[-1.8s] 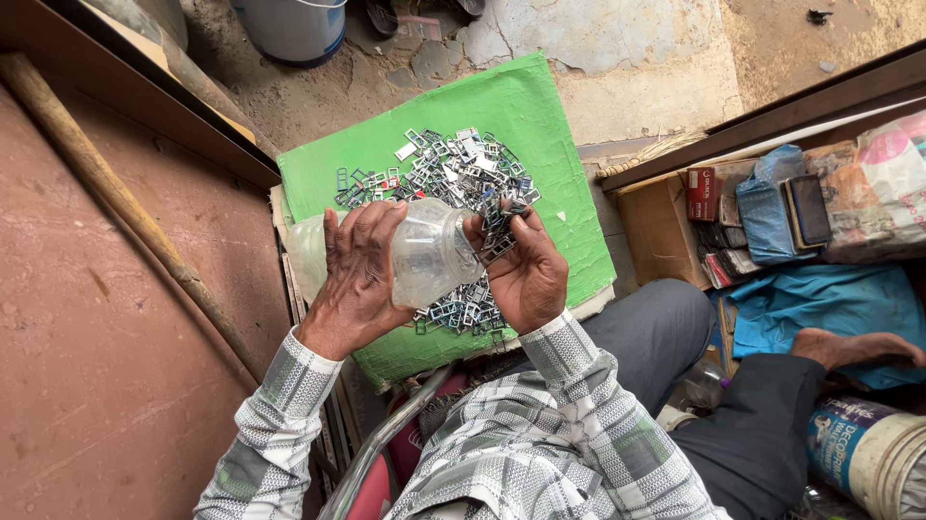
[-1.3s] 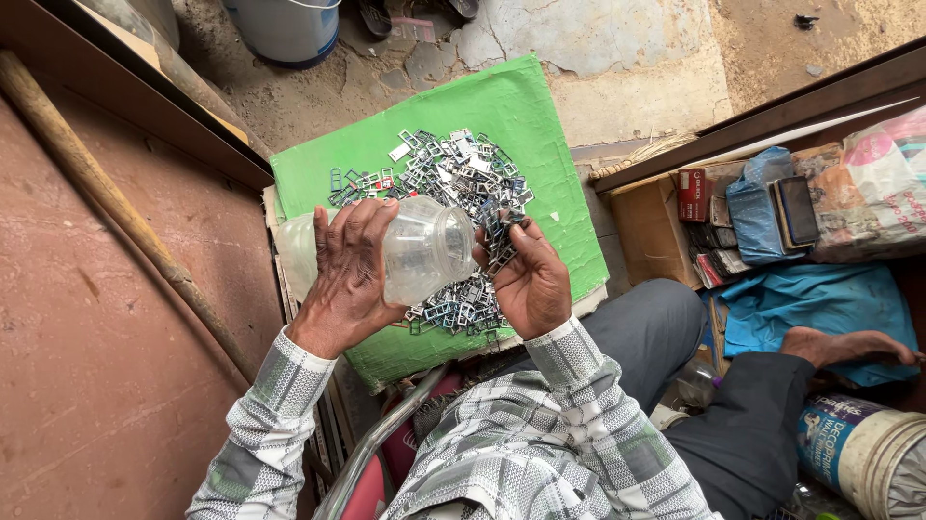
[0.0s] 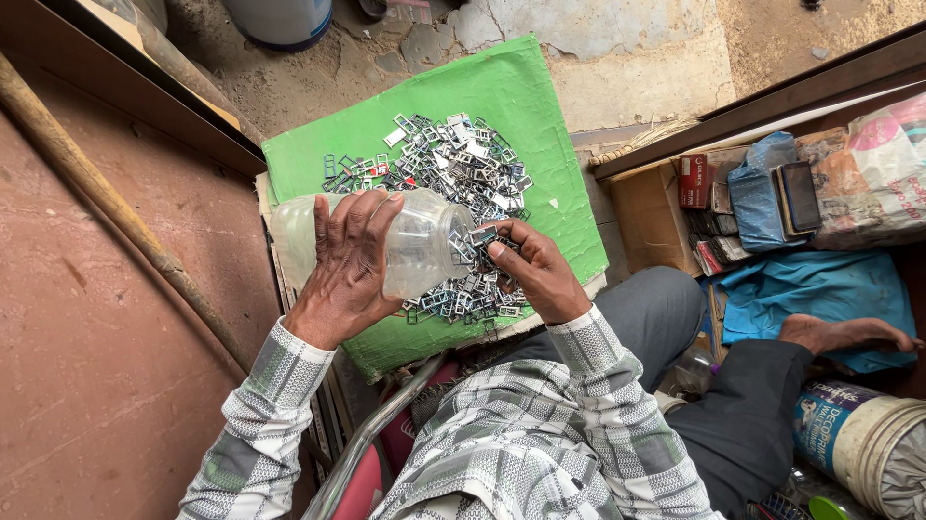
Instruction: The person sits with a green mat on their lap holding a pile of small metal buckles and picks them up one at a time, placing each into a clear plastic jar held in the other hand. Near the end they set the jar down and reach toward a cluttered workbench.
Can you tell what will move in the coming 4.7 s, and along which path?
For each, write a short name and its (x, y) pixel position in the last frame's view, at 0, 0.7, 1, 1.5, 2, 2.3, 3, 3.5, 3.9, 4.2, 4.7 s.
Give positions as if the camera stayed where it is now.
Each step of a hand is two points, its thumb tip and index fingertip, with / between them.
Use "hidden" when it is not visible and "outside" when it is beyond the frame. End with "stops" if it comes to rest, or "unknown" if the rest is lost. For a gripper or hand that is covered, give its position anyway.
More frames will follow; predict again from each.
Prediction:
large handful of small metal buckles: (482, 246) (479, 242) (471, 242) (480, 244) (491, 251) (501, 252) (510, 248) (512, 245) (509, 241) (502, 232) (503, 231)
right hand: (493, 244)/(480, 234) (492, 240)/(482, 231) (483, 240)/(471, 225) (496, 236)/(488, 224) (507, 235)/(489, 229) (521, 233)/(498, 220) (548, 212)/(504, 216) (545, 215)/(509, 210) (550, 204)/(512, 209) (530, 208)/(510, 193) (554, 204)/(511, 185)

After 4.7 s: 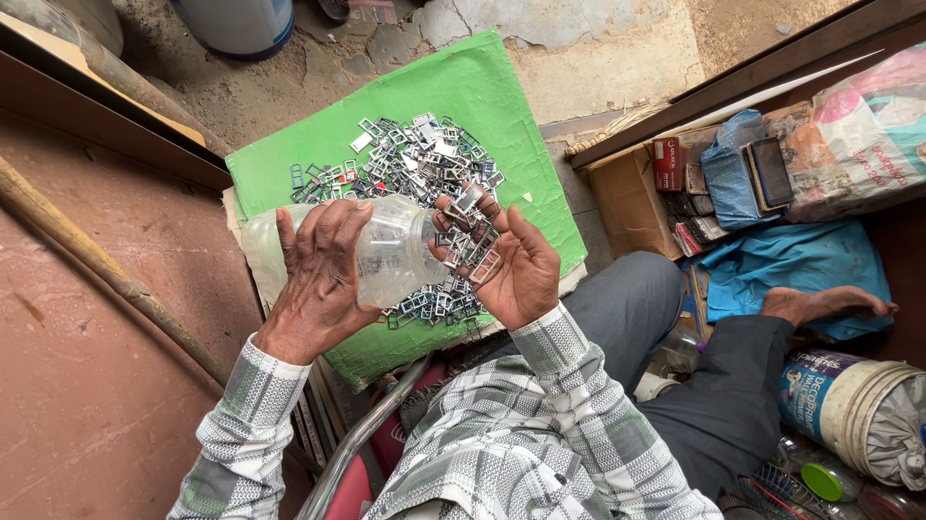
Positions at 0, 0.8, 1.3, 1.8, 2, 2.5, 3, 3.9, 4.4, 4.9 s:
clear plastic jar: (349, 251) (351, 249) (351, 248) (352, 248) (352, 248) (346, 246) (353, 243) (315, 212) (311, 212) (305, 215)
left hand: (390, 322)/(364, 208) (392, 322)/(369, 203) (392, 317)/(367, 205) (393, 320)/(370, 204) (392, 319)/(370, 204) (389, 312)/(361, 199) (390, 314)/(331, 195) (347, 281)/(261, 179) (355, 276)/(269, 170) (354, 280)/(273, 169)
right hand: (517, 206)/(473, 189) (559, 201)/(496, 173) (483, 225)/(497, 180) (549, 207)/(501, 176) (562, 208)/(500, 179) (531, 222)/(463, 204) (542, 219)/(472, 165) (469, 330)/(504, 245) (502, 252)/(526, 218) (495, 299)/(516, 248)

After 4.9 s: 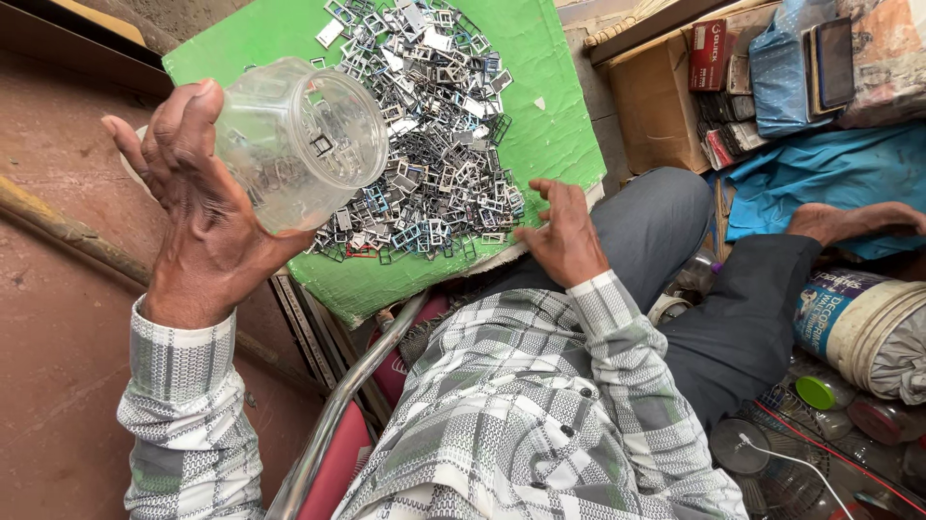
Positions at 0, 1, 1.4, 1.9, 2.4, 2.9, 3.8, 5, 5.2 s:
clear plastic jar: (269, 147) (327, 179) (341, 188) (351, 189) (324, 177) (302, 168) (316, 175) (311, 169) (302, 170)
left hand: (341, 223)/(213, 89) (377, 256)/(321, 122) (381, 265)/(352, 137) (384, 267)/(369, 138) (382, 253)/(327, 118) (358, 243)/(289, 108) (366, 257)/(322, 123) (371, 254)/(313, 114) (359, 252)/(293, 116)
right hand: (504, 232)/(530, 172) (503, 221)/(501, 217) (507, 221)/(515, 218) (488, 222)/(493, 219) (537, 159)/(546, 122) (490, 229)/(515, 169) (502, 210)/(491, 203) (518, 191)/(530, 146) (499, 235)/(529, 165)

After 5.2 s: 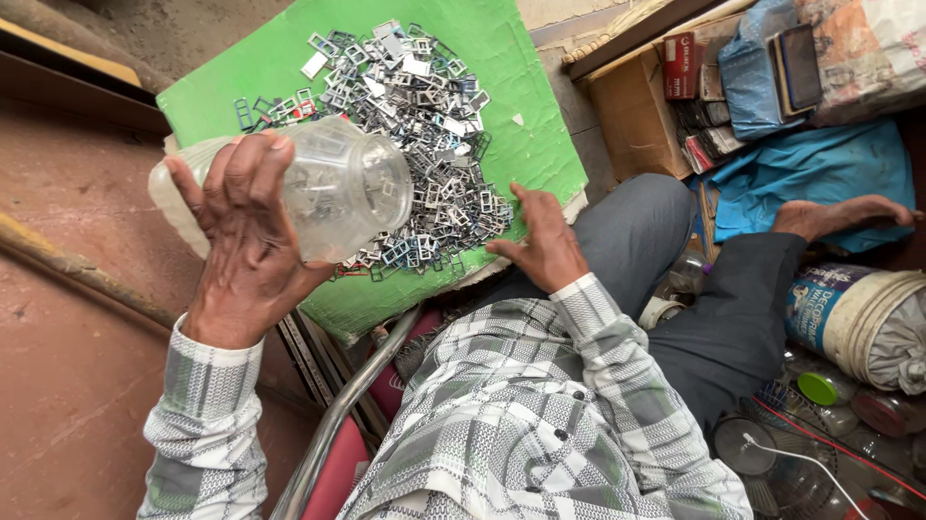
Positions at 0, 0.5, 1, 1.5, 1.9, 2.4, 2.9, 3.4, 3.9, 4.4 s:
left hand: (350, 268)/(281, 143) (354, 277)/(295, 149) (354, 275)/(300, 150) (359, 278)/(300, 156) (358, 275)/(302, 152) (354, 275)/(299, 155) (350, 274)/(302, 153) (349, 281)/(300, 158) stops
right hand: (486, 246)/(510, 177) (472, 227)/(491, 187) (491, 198)/(490, 183) (501, 197)/(479, 198) (493, 183)/(467, 183) (520, 171)/(465, 186) (543, 158)/(459, 178) (545, 157)/(456, 174) (538, 165)/(462, 177) (499, 180)/(474, 195)

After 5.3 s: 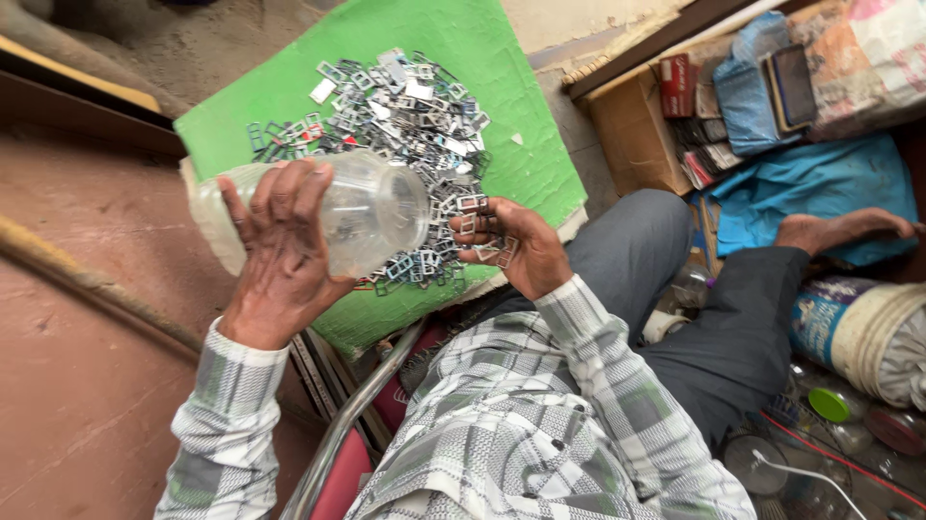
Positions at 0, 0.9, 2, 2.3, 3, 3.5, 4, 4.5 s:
clear plastic jar: (315, 217) (347, 208) (326, 208) (323, 210) (320, 211) (319, 210) (332, 211) (340, 204)
small handful of metal buckles: (482, 231) (446, 196) (502, 225) (502, 233) (501, 231) (500, 232) (499, 215) hidden
left hand: (364, 279)/(323, 173) (388, 272)/(360, 163) (372, 275)/(332, 169) (370, 275)/(325, 171) (369, 280)/(321, 173) (367, 286)/(322, 173) (371, 282)/(339, 172) (388, 263)/(349, 161)
right hand: (506, 203)/(472, 207) (441, 197)/(422, 166) (534, 170)/(469, 167) (508, 199)/(472, 172) (506, 199)/(475, 171) (520, 188)/(499, 177) (537, 170)/(522, 160) (496, 162)/(466, 162)

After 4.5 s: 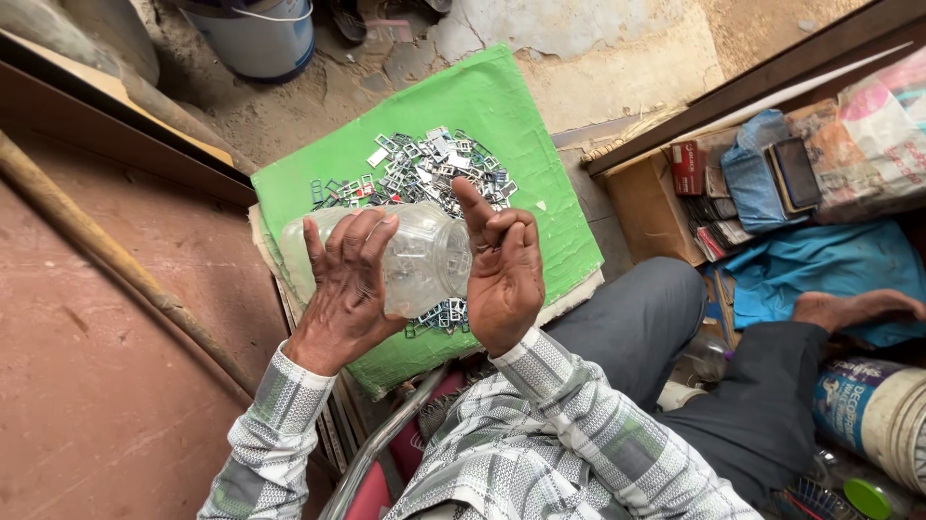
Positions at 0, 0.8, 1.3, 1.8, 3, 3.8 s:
clear plastic jar: (376, 260) (334, 256) (331, 260) (329, 261) (333, 260) (346, 270)
left hand: (415, 318)/(390, 221) (374, 327)/(327, 224) (368, 327)/(322, 225) (370, 329)/(320, 227) (370, 329)/(324, 227) (368, 338)/(362, 229)
right hand: (525, 228)/(498, 226) (523, 289)/(528, 270) (517, 293)/(513, 272) (513, 295)/(514, 271) (520, 298)/(555, 262) (544, 292)/(546, 257)

